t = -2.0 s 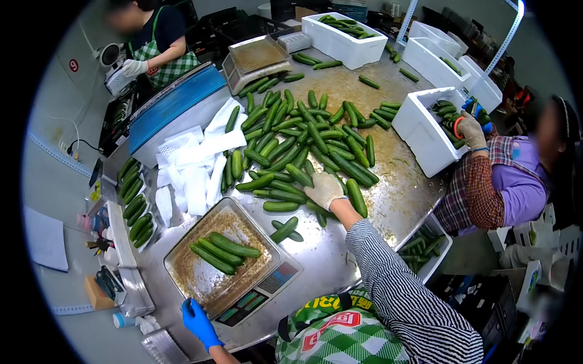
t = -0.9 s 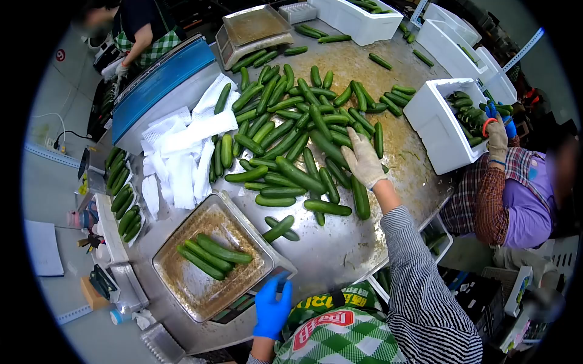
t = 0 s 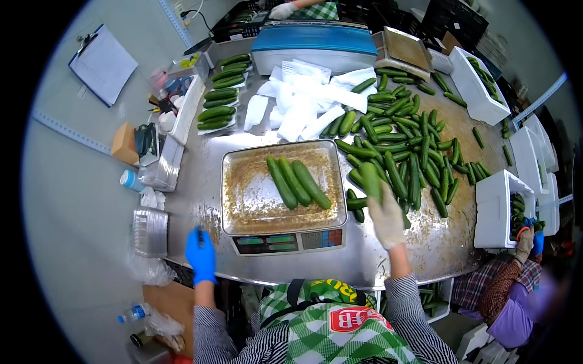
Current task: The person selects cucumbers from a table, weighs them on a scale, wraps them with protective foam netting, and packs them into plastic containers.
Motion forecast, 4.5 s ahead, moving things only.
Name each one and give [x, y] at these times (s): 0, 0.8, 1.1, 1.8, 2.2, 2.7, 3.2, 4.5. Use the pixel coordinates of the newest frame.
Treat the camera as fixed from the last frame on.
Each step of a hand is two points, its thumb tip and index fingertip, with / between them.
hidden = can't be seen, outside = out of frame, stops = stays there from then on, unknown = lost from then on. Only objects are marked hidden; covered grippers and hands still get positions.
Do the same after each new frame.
thick light green cucumber: [372, 183] [324, 175] [324, 175] [410, 154] [401, 161] stops
short dark green cucumber: [355, 207] [355, 207] [355, 207] [355, 207] [355, 207] [355, 207] [350, 203] [310, 176]
short green cucumber: [357, 203] [357, 203] [357, 203] [357, 203] [353, 200] [396, 219] hidden hidden
left hand: [204, 233]/[198, 226] [149, 237]/[147, 238] [147, 234]/[145, 236] [180, 239]/[179, 247] [190, 226]/[189, 235] [194, 232]/[193, 238] [189, 241]/[188, 249] [172, 272]/[173, 277]
right hand: [372, 197]/[381, 180] [391, 239]/[388, 237] [339, 205]/[346, 185] [415, 163]/[420, 155] [359, 209]/[365, 201] [393, 227]/[393, 227] [351, 213]/[370, 195] [333, 111]/[335, 102]

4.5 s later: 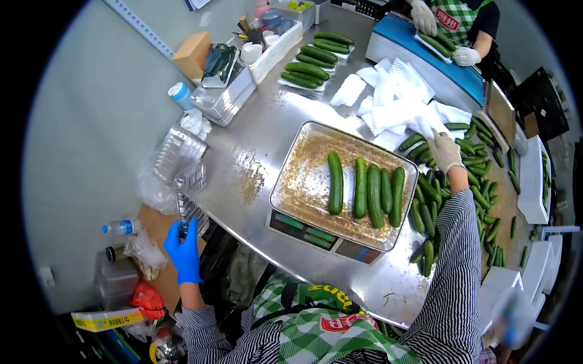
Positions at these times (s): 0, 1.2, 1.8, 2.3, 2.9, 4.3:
clear plastic tray: [192, 207] hidden [311, 279] [344, 290] [347, 292] [335, 290]
white foam net: [432, 127] hidden [317, 279] [347, 289] [349, 290] [336, 287]
left hand: [192, 221]/[190, 227] [285, 280]/[287, 272] [288, 287]/[296, 277] [319, 300]/[329, 294] [325, 304]/[331, 298] [317, 306]/[325, 301]
right hand: [430, 139]/[434, 131] [294, 279]/[296, 270] [381, 220]/[394, 201] [420, 235]/[432, 232] [419, 231]/[413, 234] [392, 232]/[392, 214]

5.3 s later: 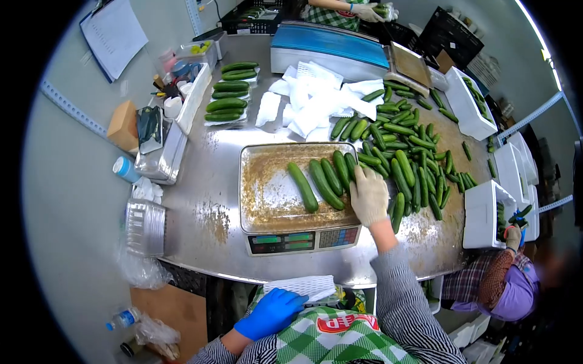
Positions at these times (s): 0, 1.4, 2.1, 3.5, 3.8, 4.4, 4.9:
curved cucumber with pale tip: [303, 187] [303, 187] [301, 179] [280, 200] [291, 205] stops
slender cucumber with pale tip: [324, 185] [324, 185] [330, 169] stops
short dark green cucumber: [332, 177] hidden hidden [278, 174] [284, 180] stops
small green cucumber: hidden [315, 199] hidden hidden [291, 193] [295, 202] [294, 204]
clear plastic tray: [301, 290] [273, 268] [269, 270] [273, 183] [282, 193] stops
white foam net: [301, 288] [274, 265] [269, 267] [266, 176] [273, 179] stops
left hand: [303, 314]/[308, 299] [272, 287]/[276, 276] [270, 289]/[272, 279] [273, 213]/[279, 207] stops
right hand: [355, 182]/[360, 168] [313, 210]/[324, 199] [313, 189]/[322, 172] [288, 209]/[274, 173] [297, 190]/[295, 172] [290, 191]/[302, 188] [286, 189]/[302, 189]

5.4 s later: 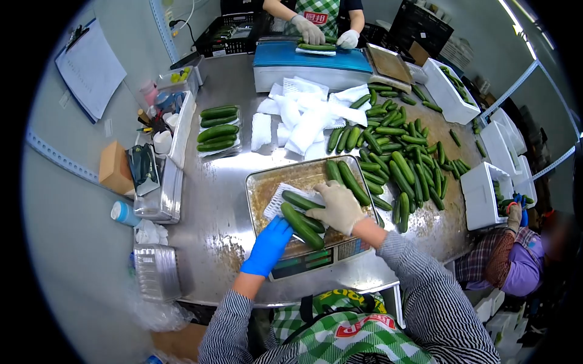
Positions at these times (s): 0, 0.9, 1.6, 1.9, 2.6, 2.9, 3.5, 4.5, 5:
curved cucumber with pale tip: [302, 226] [298, 222] [299, 220] [296, 217] [311, 218] [310, 219] [310, 222] hidden hidden
slender cucumber with pale tip: [334, 175] [334, 175] [334, 175] [334, 175] [334, 175] [334, 175] [336, 175] [302, 219] [304, 222]
short dark green cucumber: [302, 201] [301, 198] [303, 197] [298, 193] [313, 195] [313, 197] [314, 198] hidden hidden
long green cucumber: [353, 183] [353, 183] [353, 183] [353, 183] [353, 183] [353, 183] [344, 168] [301, 201] [308, 210]
small green cucumber: [311, 221] [301, 212] [303, 210] [300, 206] [315, 207] [314, 209] [316, 211] hidden hidden
clear plastic tray: [297, 215] [299, 210] [302, 207] [298, 204] [314, 206] [313, 207] [313, 212] [308, 211] [308, 212]
white foam net: [288, 204] [297, 201] [303, 199] [298, 196] [314, 198] [312, 197] [313, 204] [304, 192] [308, 195]
left hand: [286, 237]/[292, 228] [295, 232]/[272, 198] [293, 228]/[279, 202] [288, 226]/[275, 202] [306, 225]/[277, 183] [310, 224]/[293, 182] [301, 216]/[279, 180] [274, 201]/[274, 189] [288, 198]/[285, 188]
right hand: [310, 212]/[318, 193] [318, 240]/[325, 224] [327, 236]/[329, 228] [321, 231]/[326, 229] [342, 221]/[352, 199] [323, 228]/[340, 195] [345, 190]/[354, 165] [334, 195]/[329, 183] [329, 207]/[340, 193]

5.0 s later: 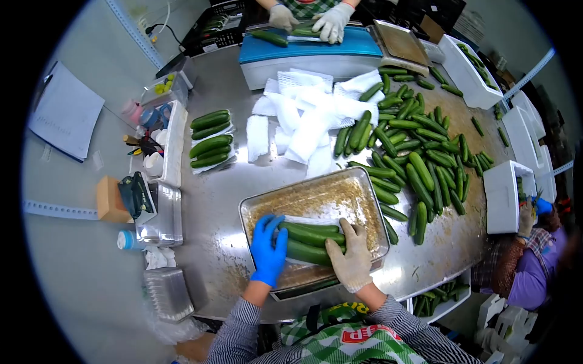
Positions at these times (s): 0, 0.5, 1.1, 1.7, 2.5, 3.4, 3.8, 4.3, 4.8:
curved cucumber with pale tip: hidden hidden [215, 195] [220, 169] [213, 156] stops
slender cucumber with pale tip: [305, 252] [230, 206] hidden hidden hidden hidden hidden hidden hidden
long green cucumber: [310, 237] [229, 187] hidden hidden hidden hidden hidden hidden hidden
clear plastic tray: [308, 243] [230, 193] [212, 185] [218, 160] [211, 150] stops
white foam net: [308, 224] [227, 175] [211, 173] [224, 153] hidden hidden hidden hidden hidden
white foam net: [258, 136] [258, 136] [258, 136] [260, 122] [316, 171] [442, 231] [437, 200] [438, 209] [414, 207]
long green cucumber: hidden hidden hidden hidden hidden hidden hidden [412, 172] [390, 174]
green cucumber with pale tip: hidden hidden hidden hidden hidden hidden [452, 149] [428, 159] [404, 169]
left hand: [284, 231]/[282, 218] [200, 185]/[201, 179] [214, 191]/[191, 175] [222, 177]/[208, 150] [303, 174]/[299, 165] [443, 213]/[439, 207] [441, 177]/[430, 165] [431, 188]/[428, 189] [400, 186]/[412, 183]
right hand: [330, 242]/[345, 221] [243, 183]/[257, 165] [223, 180]/[232, 166] [251, 137]/[252, 130] [344, 182]/[331, 163] [454, 151]/[464, 142] [457, 159]/[456, 146] [438, 144]/[441, 131] [442, 175]/[434, 170]

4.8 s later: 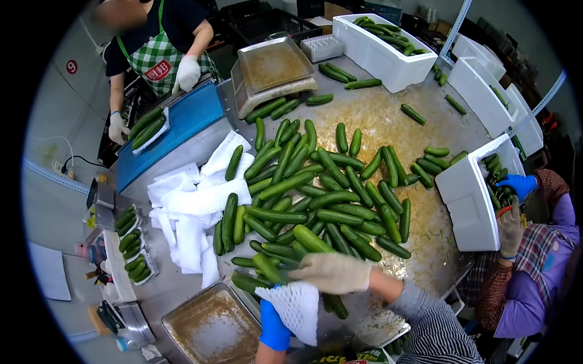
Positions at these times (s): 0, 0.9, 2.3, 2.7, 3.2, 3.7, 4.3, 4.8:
white foam net: [294, 309] [238, 359] outside [183, 326] [217, 353] outside outside outside
long green cucumber: [249, 284] [199, 345] [213, 352] stops
green cucumber with pale tip: [270, 269] [206, 334] [219, 340] stops
dark green cucumber: hidden [246, 287] [242, 325] stops
large dark green cucumber: hidden [264, 282] [244, 297] [244, 297] [244, 297] [244, 297] [244, 297] [265, 293]
left hand: [269, 290]/[283, 284] [215, 350]/[217, 342] outside outside outside outside outside outside
right hand: [305, 281]/[295, 274] [235, 298]/[229, 293] outside [195, 334]/[195, 322] [210, 356]/[217, 339] outside/[280, 348] outside [264, 330]/[256, 331]

